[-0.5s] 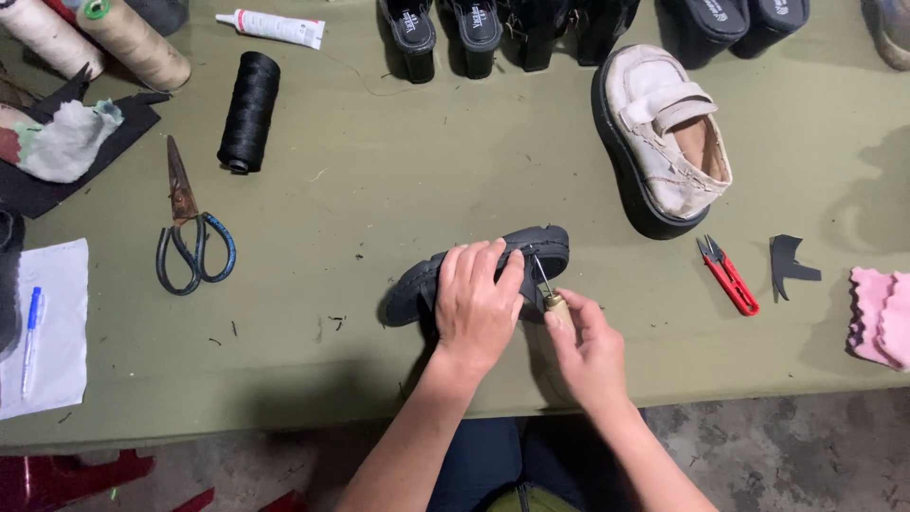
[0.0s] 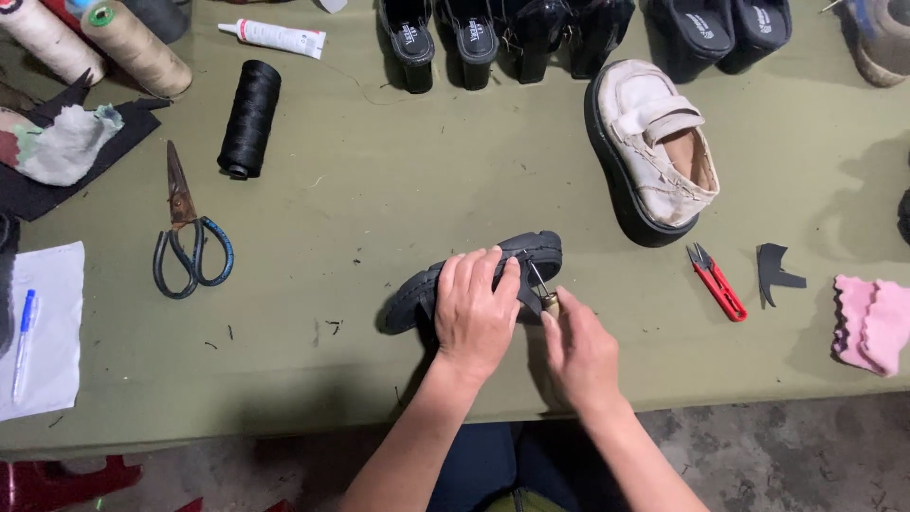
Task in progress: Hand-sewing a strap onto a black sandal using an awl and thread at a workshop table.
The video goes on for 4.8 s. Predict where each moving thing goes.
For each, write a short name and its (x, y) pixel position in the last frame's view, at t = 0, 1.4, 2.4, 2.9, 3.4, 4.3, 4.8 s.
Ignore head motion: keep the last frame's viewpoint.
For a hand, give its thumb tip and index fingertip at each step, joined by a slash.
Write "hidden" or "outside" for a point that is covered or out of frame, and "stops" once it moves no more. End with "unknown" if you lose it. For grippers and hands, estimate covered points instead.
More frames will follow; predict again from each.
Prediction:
wooden-handled awl: (549, 300) (544, 293) (542, 306) (536, 286) (534, 296) (546, 315) (539, 320)
left hand: (502, 278)/(511, 261) (503, 274)/(511, 258) (522, 311)/(520, 265) (532, 269)/(512, 256) (512, 272)/(507, 273) (519, 312)/(524, 310) (518, 335)/(515, 300)
right hand: (546, 318)/(556, 294) (544, 308)/(555, 287) (542, 318)/(532, 299) (533, 304)/(543, 276) (532, 315)/(545, 288) (546, 338)/(552, 307) (537, 340)/(543, 313)

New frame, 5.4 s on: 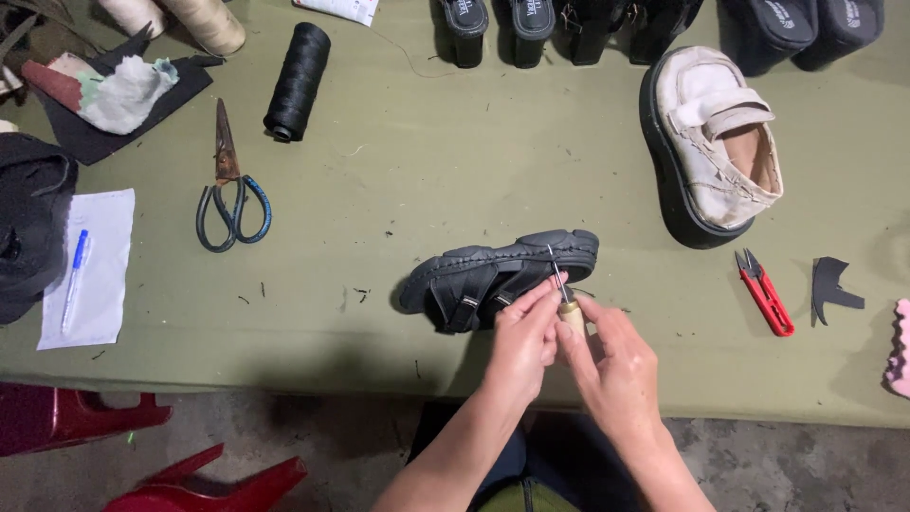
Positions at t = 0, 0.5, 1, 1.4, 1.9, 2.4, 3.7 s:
wooden-handled awl: (569, 307) (566, 312) (562, 321) (562, 319) (562, 317) (559, 316) (548, 303)
black sewing thread strand: (557, 290) (554, 297) (543, 278) (543, 268) (530, 262) (559, 285) (530, 260)
left hand: (558, 294)/(564, 275) (541, 304)/(551, 298) (523, 277)/(534, 282) (529, 257)/(538, 271) (512, 246)/(522, 254) (530, 275)/(536, 294) (526, 235)/(532, 240)
right hand: (564, 330)/(577, 299) (562, 334)/(574, 306) (556, 341)/(573, 314) (557, 338)/(570, 312) (557, 336)/(570, 311) (554, 334)/(567, 309) (551, 310)/(549, 299)

